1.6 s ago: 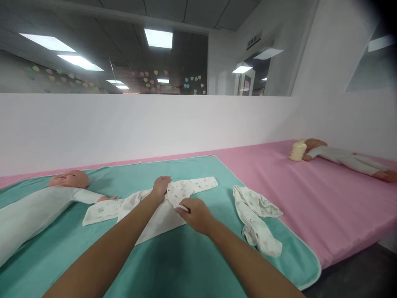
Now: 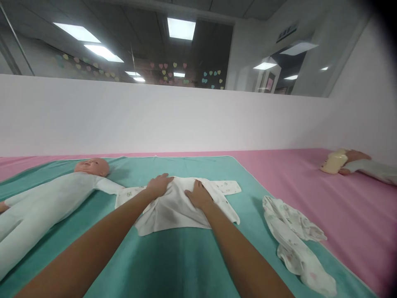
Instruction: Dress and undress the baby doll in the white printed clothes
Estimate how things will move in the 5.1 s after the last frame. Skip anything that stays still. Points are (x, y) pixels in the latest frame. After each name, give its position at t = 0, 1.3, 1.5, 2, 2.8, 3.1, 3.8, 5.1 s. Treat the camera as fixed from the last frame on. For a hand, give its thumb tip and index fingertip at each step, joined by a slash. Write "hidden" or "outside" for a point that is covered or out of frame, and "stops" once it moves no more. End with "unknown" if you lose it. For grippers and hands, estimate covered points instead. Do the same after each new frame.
white printed baby shirt: (178, 204) (182, 206) (180, 209) (180, 210) (178, 218) (170, 220) (153, 223) (153, 223)
baby doll with white cloth body: (53, 199) (53, 199) (53, 199) (53, 199) (53, 199) (53, 199) (57, 201) (200, 199)
left hand: (167, 186)/(174, 178) (141, 210)/(142, 207) (155, 249)/(158, 242) (143, 234)/(147, 238) (149, 243)/(145, 250) (138, 254)/(131, 267) outside/(9, 206) (194, 210)/(183, 196)
right hand: (186, 191)/(195, 180) (227, 185)/(227, 186) (220, 238)/(216, 218) (231, 225)/(221, 227) (232, 233)/(226, 240) (216, 241)/(210, 239) (67, 189)/(74, 188) (218, 191)/(204, 197)

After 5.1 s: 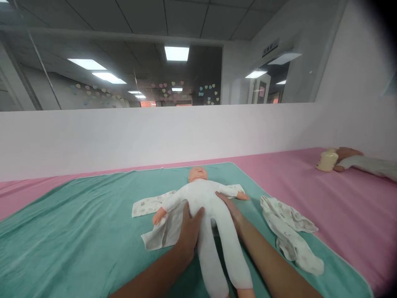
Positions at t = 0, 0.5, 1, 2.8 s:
white printed baby shirt: (171, 223) (171, 223) (164, 227) (166, 211)
left hand: (201, 210)/(191, 200) (165, 193)/(166, 188) (165, 202)/(160, 205) (174, 191)/(170, 200)
right hand: (219, 194)/(208, 200) (225, 196)/(222, 199) (163, 219)/(167, 206) (206, 203)/(206, 196)

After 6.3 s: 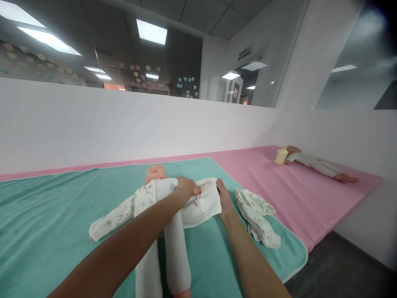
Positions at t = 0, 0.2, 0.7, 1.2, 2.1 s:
white printed baby shirt: (195, 207) (194, 207) (179, 201) (168, 211) (161, 206)
baby doll with white cloth body: (163, 199) (167, 202) (162, 206) (160, 217) (160, 217)
left hand: (192, 193)/(191, 187) (198, 191)/(196, 187) (174, 187)/(180, 189) (150, 199)/(158, 203) (160, 241)/(172, 235)
right hand: (217, 180)/(214, 186) (208, 185)/(208, 188) (184, 225)/(174, 208) (193, 202)/(187, 201) (254, 207)/(259, 211)

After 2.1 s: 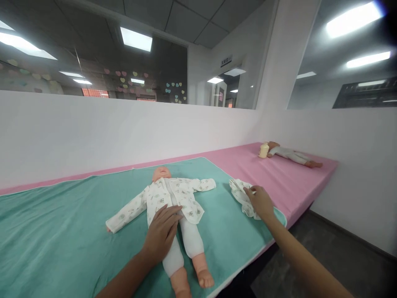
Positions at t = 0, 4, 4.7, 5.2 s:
white printed baby pants: (244, 197) outside outside (210, 265)
left hand: (175, 224)/(184, 218) outside/(208, 281) outside/(199, 295) (204, 269)/(198, 264)

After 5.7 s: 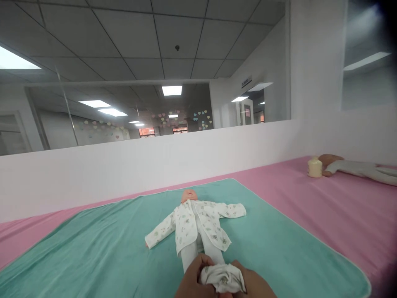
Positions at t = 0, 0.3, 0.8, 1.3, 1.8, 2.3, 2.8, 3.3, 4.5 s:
white printed baby pants: (222, 278) (217, 281) (204, 274) (205, 267) (204, 269) (196, 264) (193, 276) (194, 281) (195, 277)
left hand: (219, 288)/(214, 271) (208, 283)/(210, 264) (186, 249)/(190, 233) (195, 253)/(198, 250) (192, 232)/(196, 236) (189, 259)/(195, 248) (192, 262)/(193, 256) (190, 254)/(191, 251) (187, 253)/(193, 250)
right hand: (228, 287)/(232, 285) (236, 269)/(239, 272) (238, 258)/(225, 239) (204, 236)/(210, 235) (201, 255)/(199, 255) (202, 232)/(202, 242) (197, 241)/(191, 244) (196, 265)/(185, 255) (199, 281)/(184, 263)

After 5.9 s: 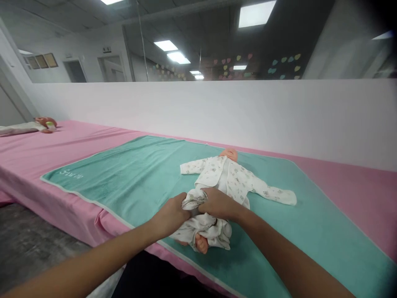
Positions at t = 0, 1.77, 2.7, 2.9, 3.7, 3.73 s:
white printed baby shirt: (226, 178) (226, 178) (227, 173) (227, 173) (233, 182) (233, 182)
baby doll with white cloth body: (222, 182) (220, 180) (229, 176) stops
white printed baby pants: (202, 222) (199, 213) (225, 219) stops
left hand: (192, 211)/(193, 208) (186, 208)/(191, 200) (222, 173)/(220, 172) unknown
right hand: (200, 209)/(200, 205) (204, 206)/(203, 201) (241, 177)/(241, 180) (239, 180)/(245, 175) (289, 188)/(292, 196) (289, 189)/(293, 196)

